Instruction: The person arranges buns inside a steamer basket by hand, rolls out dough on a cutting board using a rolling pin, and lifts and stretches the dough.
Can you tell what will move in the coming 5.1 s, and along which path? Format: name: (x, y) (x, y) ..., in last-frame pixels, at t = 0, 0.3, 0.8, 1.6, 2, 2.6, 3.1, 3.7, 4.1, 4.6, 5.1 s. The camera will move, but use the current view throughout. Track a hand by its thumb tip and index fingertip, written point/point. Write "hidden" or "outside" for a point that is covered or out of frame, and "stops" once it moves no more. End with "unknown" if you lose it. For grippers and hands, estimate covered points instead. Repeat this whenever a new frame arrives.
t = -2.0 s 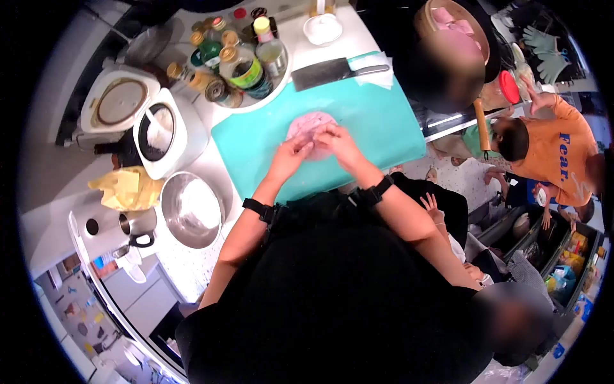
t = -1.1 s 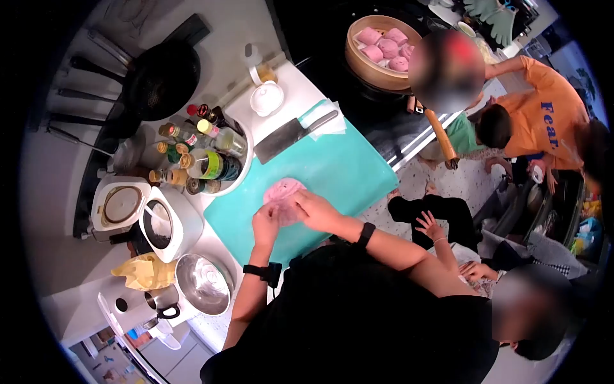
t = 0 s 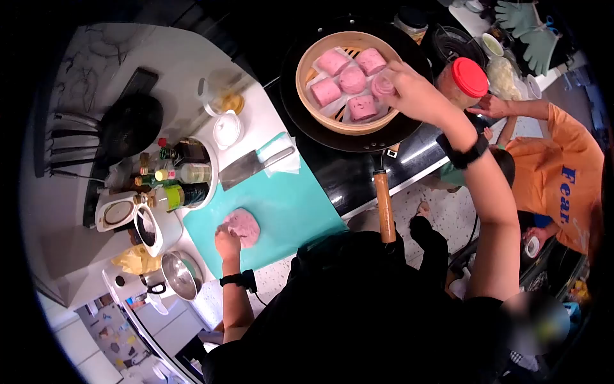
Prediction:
left hand: (232, 227)/(230, 225) (224, 194)/(218, 182) (327, 97)/(323, 75) (332, 98)/(335, 85) (335, 86)/(334, 68) (351, 87)/(347, 73) (351, 89)/(345, 70) (315, 102)/(302, 78) (322, 97)/(312, 73) (326, 102)/(321, 80) (322, 88)/(327, 72)
right hand: (384, 90)/(383, 76) (350, 87)/(352, 61) (352, 89)/(348, 63) (358, 87)/(342, 69) (362, 87)/(346, 64) (364, 65)/(355, 63) (370, 58)/(366, 51) (376, 59)/(364, 40) (368, 60)/(357, 54) (374, 66)/(351, 55) (389, 74)/(381, 60)

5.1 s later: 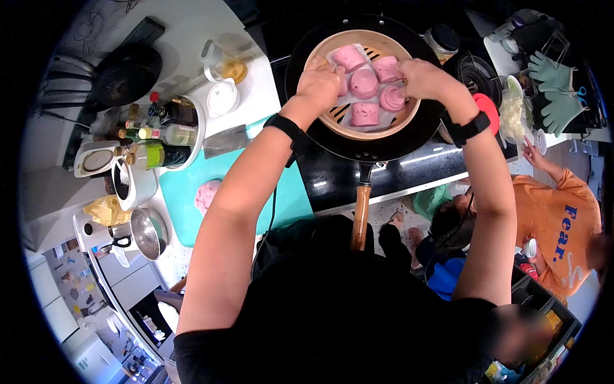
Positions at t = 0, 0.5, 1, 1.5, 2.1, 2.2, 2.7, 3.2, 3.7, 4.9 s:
empty bamboo steamer basket: hidden hidden hidden hidden (258, 345) (258, 345) (259, 339) (271, 336) (271, 288) (345, 88)
left hand: (331, 82)/(340, 67) (351, 101)/(358, 71) (224, 146)/(210, 117) (237, 208)/(236, 181) (286, 313)/(304, 311) (290, 322)/(307, 321) (290, 353)/(305, 352) (255, 325)/(269, 324) (188, 265)/(187, 250) (172, 220)/(165, 202)
right hand: (404, 89)/(400, 71) (398, 88)/(400, 74) (406, 164)/(409, 156) (346, 277)/(354, 269) (282, 328)/(281, 327) (277, 321)/(274, 319) (255, 323)/(258, 320) (252, 330)/(252, 328) (285, 321)/(291, 316) (373, 112)/(389, 119)

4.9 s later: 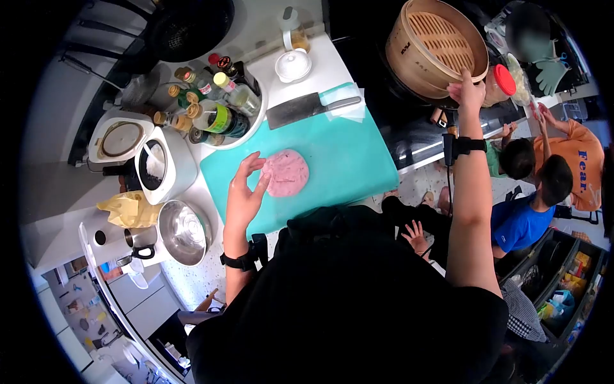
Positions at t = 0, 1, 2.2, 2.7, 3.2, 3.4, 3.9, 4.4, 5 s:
pink dough: (286, 173) (286, 173) (292, 181) (295, 153) (294, 155) (294, 155) (289, 162) stops
steel cleaver: (304, 109) (299, 110) (353, 72) (357, 76) stops
stack of white paper liners: (344, 104) (344, 104) (344, 104) (343, 103) (339, 103) (331, 108) (230, 185) (192, 225) (189, 232)
left hand: (268, 173)/(258, 151) (241, 200)/(229, 186) (289, 176)/(280, 167) (306, 180)/(304, 161) (287, 177)/(278, 161) (286, 169)/(270, 154) (219, 199)/(217, 196) (175, 237)/(161, 236) (191, 218)/(179, 208)
right hand: (463, 65)/(467, 73) (339, 102)/(333, 93) (373, 96)/(377, 85) (349, 103)/(368, 94) (345, 100)/(353, 91) (333, 104)/(332, 96) (279, 157)/(276, 154) (298, 154)/(296, 154) (299, 156)/(296, 140)

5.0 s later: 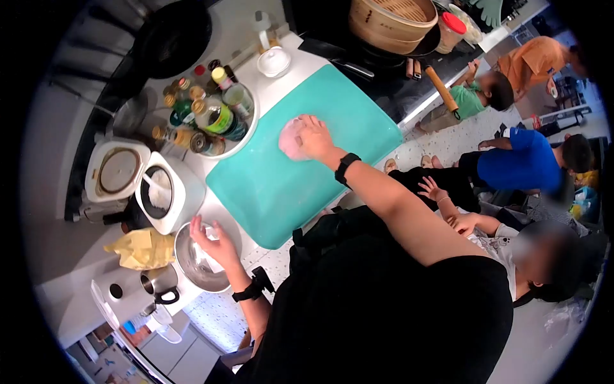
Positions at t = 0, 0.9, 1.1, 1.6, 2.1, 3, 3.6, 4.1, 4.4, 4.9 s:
pink dough: (299, 138) (316, 136) (325, 132) (319, 135) (323, 133) (328, 122) (333, 116) (333, 130) (334, 126) (314, 141)
wooden rolling pin: (417, 69) (406, 69) (406, 69) (392, 138) (324, 142) (328, 113) (333, 107) (331, 132) (333, 148) (346, 126)
left hand: (215, 221)/(199, 214) (309, 131)/(293, 139) (321, 128)/(307, 133) (291, 138)/(279, 129) (310, 128)/(308, 112) (327, 94)/(320, 75) (334, 89)/(328, 71) (337, 120)/(334, 100) (337, 116)/(341, 107) (301, 165)/(307, 153)
right hand: (306, 133)/(299, 119) (398, 67)/(402, 66) (398, 72)/(405, 74) (394, 163)/(396, 168) (341, 148)/(351, 131) (347, 96)/(362, 83) (352, 88)/(365, 74) (349, 141)/(355, 129) (368, 163)/(371, 154) (361, 149)/(372, 144)

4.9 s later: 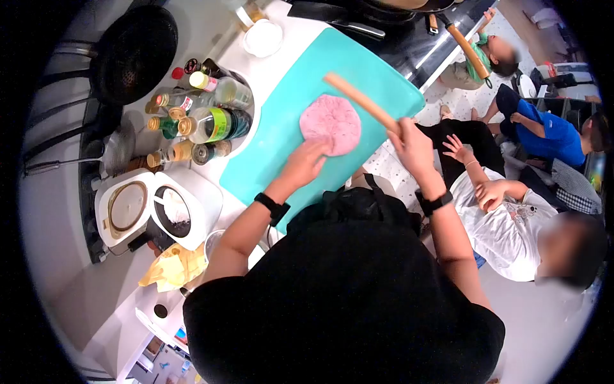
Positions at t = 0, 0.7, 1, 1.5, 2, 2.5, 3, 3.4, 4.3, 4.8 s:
pink dough: (330, 125) (331, 106) (333, 110) (338, 106) (337, 106) (340, 116) (337, 112) (337, 118) (342, 89) (345, 86)
wooden rolling pin: (366, 106) (334, 88) (333, 108) (339, 113) (340, 121) (351, 128) (400, 109) (344, 120) (347, 67) (349, 65)
left hand: (321, 154)/(325, 139) (321, 70)/(313, 51) (322, 97)/(309, 74) (328, 106)/(315, 80) (330, 111)/(315, 85) (338, 102)/(336, 91) (329, 151)/(334, 136) (323, 119)/(310, 97) (335, 50)/(322, 32) (339, 46)/(326, 28)
right hand: (388, 132)/(399, 125) (346, 70)/(361, 51) (348, 101)/(362, 81) (350, 114)/(365, 94) (346, 131)/(357, 107) (384, 138)/(381, 128) (410, 140)/(420, 131) (348, 132)/(357, 111) (350, 48)/(364, 30) (353, 42)/(369, 26)

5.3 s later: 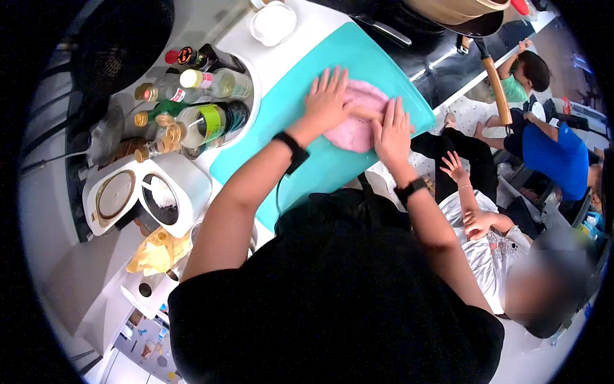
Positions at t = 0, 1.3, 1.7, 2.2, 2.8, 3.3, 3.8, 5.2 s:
pink dough: (357, 116) (355, 114) (358, 111) (363, 98) (368, 98) (365, 106) (356, 121) (353, 98)
wooden rolling pin: (363, 112) (354, 117) (352, 130) (362, 102) (365, 110) (360, 143) (435, 151) (358, 79)
left hand: (354, 102)/(342, 69) (347, 86)/(342, 60) (344, 110)/(341, 83) (356, 81)/(352, 56) (357, 97)/(350, 65) (369, 94)/(368, 72) (330, 158)/(349, 148) (355, 47)/(349, 24)
right hand: (372, 120)/(390, 99) (369, 104)/(392, 88) (360, 133)/(378, 111) (376, 97)/(395, 80) (372, 115)/(392, 96) (391, 162)/(394, 151) (426, 180)/(434, 179) (379, 50)/(400, 35)

